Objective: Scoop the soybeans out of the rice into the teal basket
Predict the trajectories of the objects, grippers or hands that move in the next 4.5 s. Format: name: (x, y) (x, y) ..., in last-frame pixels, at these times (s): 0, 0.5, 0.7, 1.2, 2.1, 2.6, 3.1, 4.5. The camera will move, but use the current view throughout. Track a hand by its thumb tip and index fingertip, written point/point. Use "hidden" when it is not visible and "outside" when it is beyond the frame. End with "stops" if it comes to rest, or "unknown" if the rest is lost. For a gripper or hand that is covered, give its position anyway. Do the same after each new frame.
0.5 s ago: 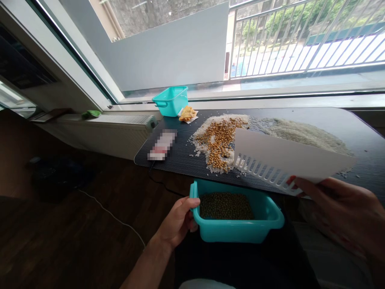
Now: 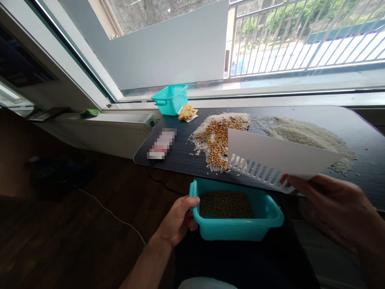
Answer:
white slotted plastic scraper: hidden (272, 161) (270, 161) (268, 161) (265, 162) (265, 162) (263, 168) (291, 160)

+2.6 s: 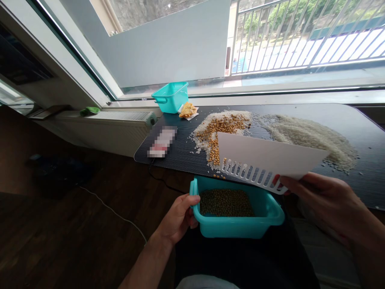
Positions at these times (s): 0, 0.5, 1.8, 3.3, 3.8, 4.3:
white slotted plastic scraper: (266, 161) (264, 166) (293, 158) (299, 147) (300, 137) (288, 143)
teal basket with green beans: (236, 209) (236, 208) (236, 209) hidden (231, 202) (229, 202)
right hand: (280, 183)/(275, 176) (281, 189)/(275, 180) (305, 180)/(300, 179) (314, 156)/(310, 159) (321, 146)/(316, 149) (308, 149)/(303, 151)

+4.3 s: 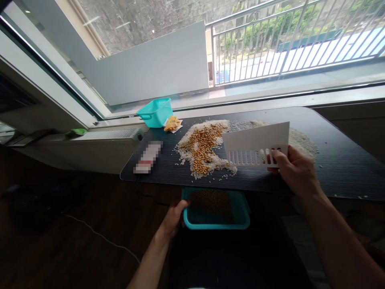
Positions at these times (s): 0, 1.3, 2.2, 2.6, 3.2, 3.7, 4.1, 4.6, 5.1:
white slotted plastic scraper: (257, 146) (275, 153) (258, 149) (260, 151) (253, 152) (246, 151) (258, 153) (252, 155) (237, 158)
teal basket with green beans: (215, 209) (222, 211) (223, 213) (223, 213) (223, 213) (223, 213) (223, 213) (223, 213) (216, 212)
right hand: (272, 150)/(270, 152) (288, 164)/(286, 168) (269, 155)/(267, 159) (271, 158)/(269, 162) (265, 159)/(264, 162) (259, 157)/(257, 162) (268, 160)/(267, 164) (265, 164)/(263, 167) (249, 168)/(248, 170)

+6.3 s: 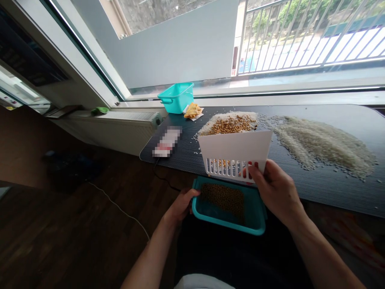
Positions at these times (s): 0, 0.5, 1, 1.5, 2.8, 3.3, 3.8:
white slotted plastic scraper: (235, 155) (293, 159) (280, 168) (294, 157) (327, 154) (265, 146) (260, 147)
right hand: (249, 166)/(248, 169) (302, 172)/(299, 176) (286, 187)/(287, 188) (294, 178)/(294, 182) (324, 178)/(324, 183) (275, 163)/(272, 165) (271, 165)/(268, 168)

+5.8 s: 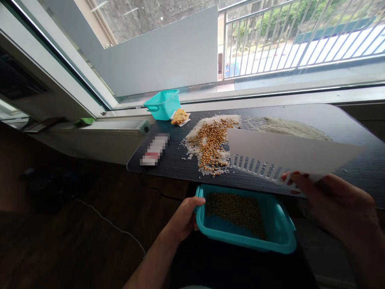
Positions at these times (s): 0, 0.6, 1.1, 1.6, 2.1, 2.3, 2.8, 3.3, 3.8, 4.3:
white slotted plastic scraper: (288, 159) (241, 148) (227, 142) (247, 148) (271, 156) (269, 157) (263, 163) (271, 166) (248, 170) (258, 165)
teal basket with green beans: (244, 218) (225, 212) (225, 211) (218, 208) (219, 208) (219, 208) (219, 207) stops
left hand: (204, 199)/(203, 211) (187, 198)/(193, 205) (187, 198)/(191, 206) (190, 198)/(188, 208) (191, 198)/(188, 209) (191, 198)/(188, 209) (191, 198)/(188, 209) (191, 198)/(188, 208) (190, 198)/(188, 208) (186, 197)/(182, 209)
right hand: (292, 175)/(290, 174) (249, 161)/(249, 160) (237, 153)/(237, 152) unknown

